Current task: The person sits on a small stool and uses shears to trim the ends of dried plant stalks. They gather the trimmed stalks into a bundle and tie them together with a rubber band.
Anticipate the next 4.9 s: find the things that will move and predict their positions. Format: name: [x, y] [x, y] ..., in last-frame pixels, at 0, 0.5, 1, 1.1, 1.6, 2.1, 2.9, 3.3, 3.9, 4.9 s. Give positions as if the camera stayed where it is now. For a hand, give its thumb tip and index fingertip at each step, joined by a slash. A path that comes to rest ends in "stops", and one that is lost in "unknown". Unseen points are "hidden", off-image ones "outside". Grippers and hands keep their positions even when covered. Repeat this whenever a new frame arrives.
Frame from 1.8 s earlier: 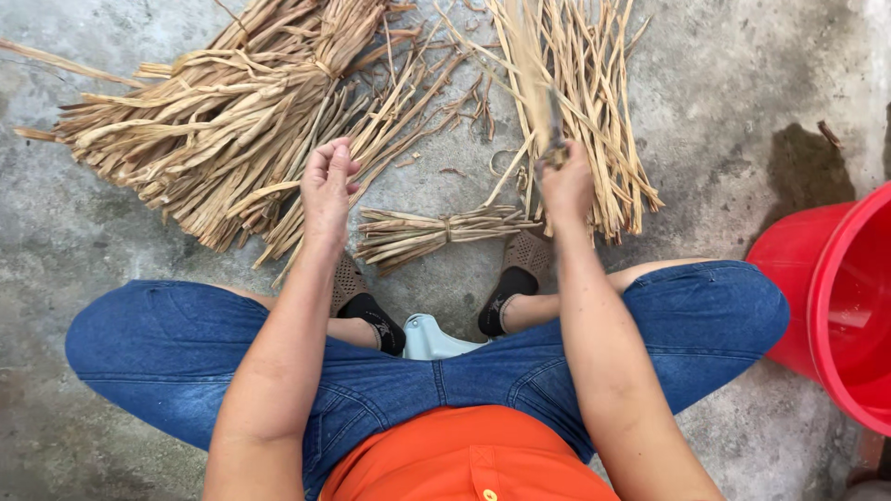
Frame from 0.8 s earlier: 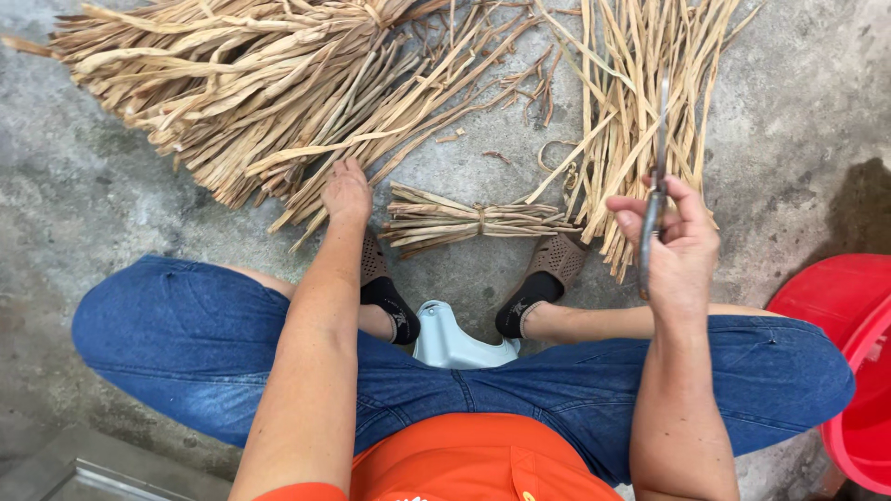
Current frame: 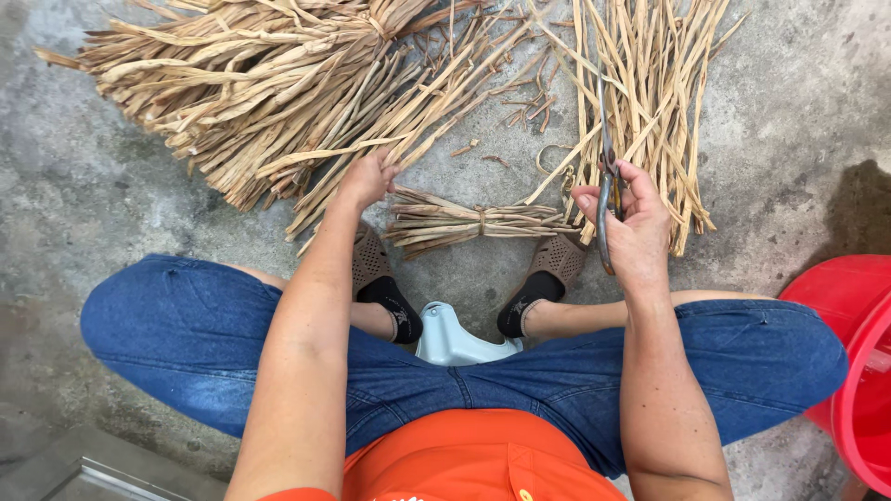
metal shears: [608, 164] [569, 173] [506, 196] [505, 199] [521, 213] [496, 231] [536, 209] [550, 206] [553, 197] [618, 169]
few dried stalks: [404, 139] [389, 138] [443, 127] [443, 126] [302, 103] [403, 111] [391, 107] [459, 144] [485, 190] [445, 151]
left hand: [395, 171]/[393, 158] [397, 139]/[401, 112] [473, 196]/[480, 162] [470, 191]/[476, 160] [373, 150]/[360, 111] [459, 190]/[462, 166] [388, 145]/[374, 89] [442, 188]/[444, 138] [466, 214]/[484, 171] [413, 187]/[415, 172]
right hand: [582, 198]/[605, 165] [547, 205]/[558, 176] [487, 229]/[500, 196] [484, 231]/[496, 200] [500, 224]/[501, 212] [478, 245]/[487, 218] [502, 251]/[520, 204] [529, 253]/[551, 190] [529, 244]/[553, 185] [583, 203]/[602, 167]

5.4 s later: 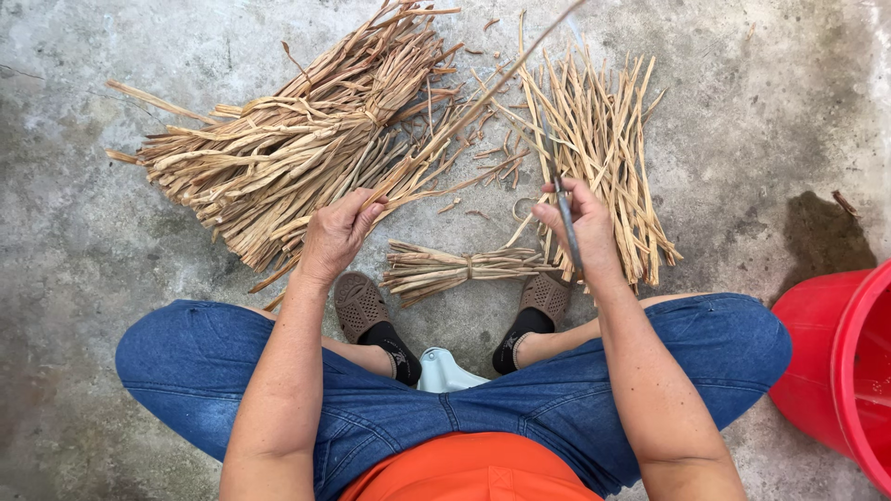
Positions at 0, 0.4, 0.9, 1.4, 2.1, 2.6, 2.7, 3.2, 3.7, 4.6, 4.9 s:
metal shears: [558, 188] [606, 159] [573, 170] [476, 236] [622, 188] [568, 184] [561, 185] [546, 179] [546, 171] [495, 234] [499, 230]
few dried stalks: [404, 181] [416, 213] [391, 193] [368, 169] hidden hidden hidden hidden hidden hidden hidden
few dried stalks: hidden hidden hidden hidden hidden [386, 199] [384, 204] [387, 200] [398, 200] [355, 167] [376, 170]
single pale dried stalk: hidden hidden hidden hidden hidden hidden hidden hidden [434, 202] [429, 236] [429, 236]
left hand: [382, 205]/[382, 198] [402, 232]/[399, 222] [379, 221]/[366, 212] [380, 178]/[401, 178] [346, 183]/[343, 179] [353, 233]/[347, 229] [353, 240]/[347, 237] [367, 240]/[360, 227] [402, 226]/[407, 231] [385, 183]/[380, 156] [428, 209]/[428, 191]
right hand: [533, 209]/[545, 189] [579, 177]/[589, 159] [546, 193]/[555, 177] [450, 263]/[462, 217] [607, 208]/[620, 191] [550, 212]/[569, 188] [544, 213]/[563, 188] [533, 211]/[549, 185] [530, 202]/[548, 171] [482, 232]/[479, 233] [491, 228]/[478, 226]

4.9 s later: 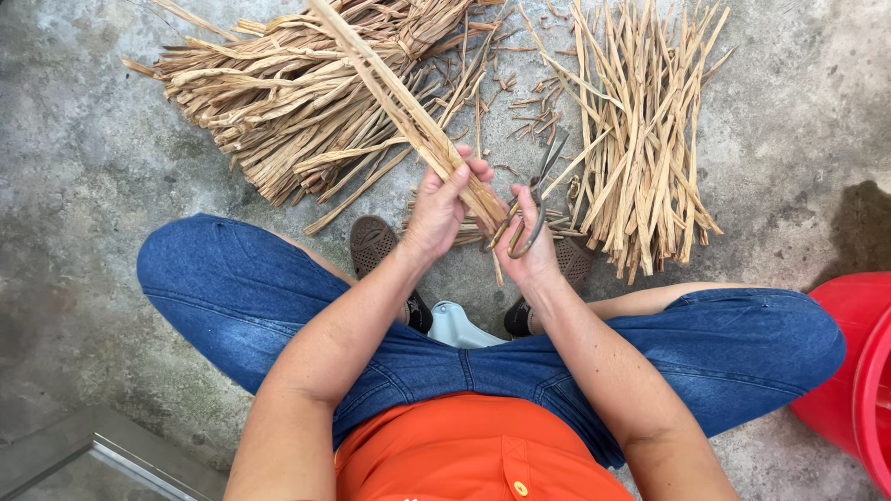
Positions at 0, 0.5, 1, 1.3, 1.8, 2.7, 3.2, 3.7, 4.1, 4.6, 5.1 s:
metal shears: [535, 195] [484, 210] [477, 232] [550, 177] [568, 170] [604, 158] [617, 154] [639, 146] [610, 155] [499, 214] [654, 182]
few dried stalks: [411, 118] [415, 110] [355, 109] [389, 106] [469, 144] [481, 171] [477, 165] [475, 166] [429, 125] [444, 167] [643, 130]
single pale dried stalk: [482, 160] [482, 160] [482, 160] [482, 160] [482, 160] [482, 160] [482, 160] [482, 160] [482, 160] [482, 160] [484, 181]
left hand: [464, 164]/[465, 145] [449, 155]/[458, 147] [362, 100]/[381, 90] [379, 119]/[409, 121] [451, 171]/[467, 171] [459, 191]/[460, 186] [451, 187]/[456, 181] [441, 186]/[446, 179] [413, 156]/[423, 154] [422, 134]/[448, 150] [507, 195]/[500, 186]
right hand: [527, 191]/[512, 189] [463, 233]/[474, 208] [461, 259]/[472, 238] [529, 215]/[544, 170] [543, 208]/[565, 163] [572, 189]/[597, 150] [584, 182]/[610, 152] [605, 169]/[621, 147] [578, 175]/[591, 157] [488, 249]/[497, 216] [636, 204]/[653, 185]

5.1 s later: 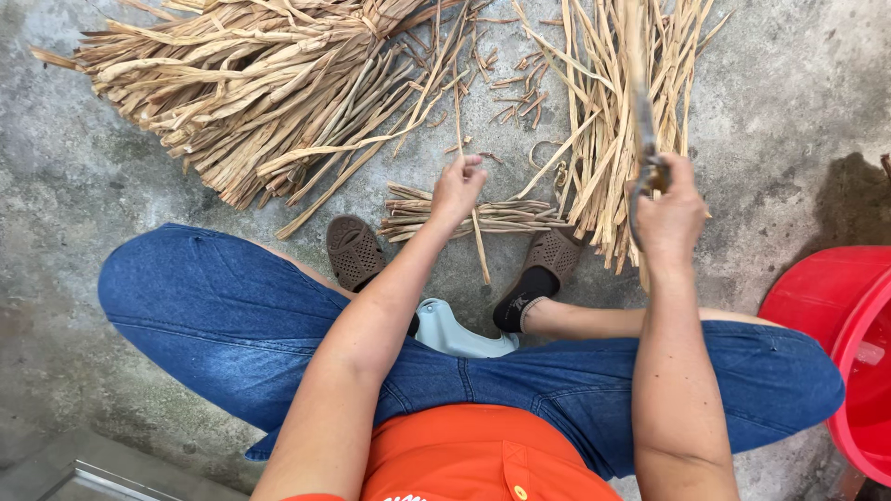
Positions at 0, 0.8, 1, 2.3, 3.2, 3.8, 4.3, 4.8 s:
metal shears: [649, 160] [625, 134] [613, 137] [595, 140] [533, 175] [456, 232] [522, 198] [546, 174]
single pale dried stalk: [466, 174] [480, 127] hidden hidden hidden hidden hidden hidden
few dried stalks: hidden hidden [382, 134] [373, 140] [400, 78] [333, 76] [358, 60] [403, 110]
left hand: [488, 170]/[479, 158] [460, 169]/[461, 145] [375, 153]/[382, 139] [352, 168]/[344, 159] [413, 73]/[437, 72] [328, 63]/[352, 46] [361, 82]/[382, 96] [411, 131]/[410, 139]
right hand: [628, 184]/[647, 163] [600, 169]/[627, 138] [590, 172]/[614, 142] [578, 175]/[603, 142] [512, 187]/[515, 169] [443, 260]/[445, 236] [490, 208]/[505, 183] [523, 201]/[536, 165]

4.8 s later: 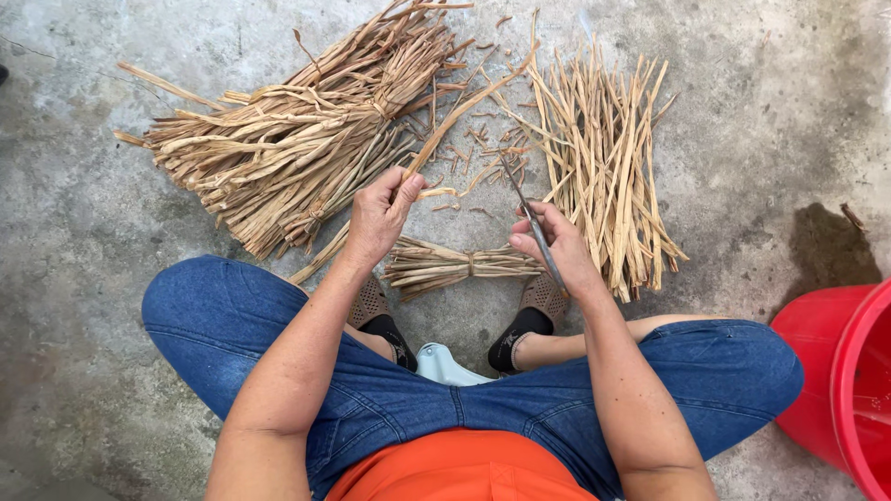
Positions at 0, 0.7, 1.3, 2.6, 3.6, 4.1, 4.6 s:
metal shears: [530, 217] [528, 214] [543, 201] [491, 235] [607, 196] [589, 195] [570, 198]
few dried stalks: [415, 167] [414, 171] [418, 206] [464, 207] hidden hidden hidden
few dried stalks: hidden hidden hidden hidden [401, 200] [398, 202] [394, 223]
left hand: [420, 180]/[420, 189] [418, 186]/[407, 199] [435, 213]/[420, 223] [437, 162]/[458, 168] [401, 233]/[404, 222] [365, 240]/[371, 234] [358, 261]/[350, 253]
right hand: [513, 239]/[523, 212] [510, 238]/[517, 222] [523, 222]/[531, 206] [473, 257]/[482, 230] [588, 211]/[604, 196] [572, 214]/[587, 198] [555, 217]/[570, 201]

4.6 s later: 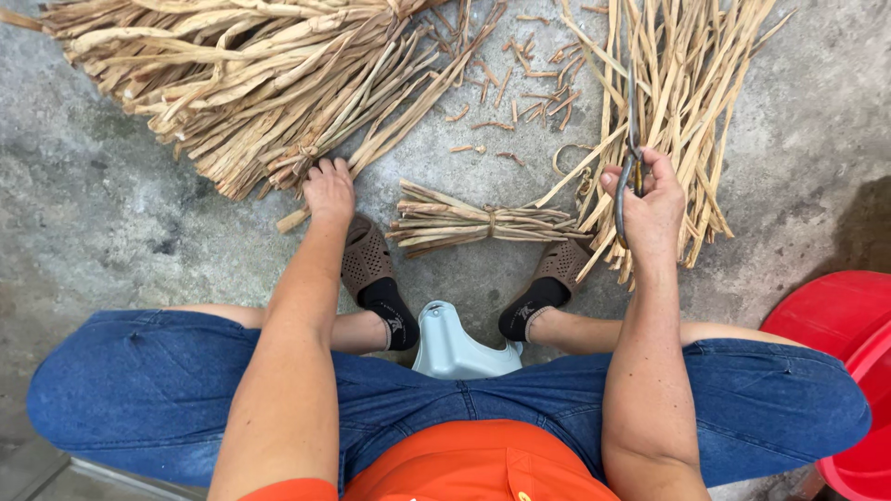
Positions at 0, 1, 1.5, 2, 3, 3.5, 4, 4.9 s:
metal shears: [632, 153] [633, 148] [619, 149] [612, 140] [486, 231] [452, 305] [435, 313] [580, 220]
few dried stalks: [390, 132] [413, 75] [411, 75] [451, 91] [452, 135] [405, 156] [343, 189] [484, 218]
left hand: [344, 178]/[335, 168] [400, 127]/[389, 118] [367, 147]/[357, 133] [461, 126]/[460, 123] [471, 172]/[491, 185] [431, 133]/[447, 139] [330, 128]/[392, 133] [489, 251]/[509, 243]
right hand: [605, 176]/[630, 155] [606, 171]/[630, 150] [594, 177]/[617, 152] [585, 170]/[606, 145] [461, 266]/[488, 228] [421, 327]/[439, 279] [426, 350]/[438, 301] [538, 269]/[591, 202]

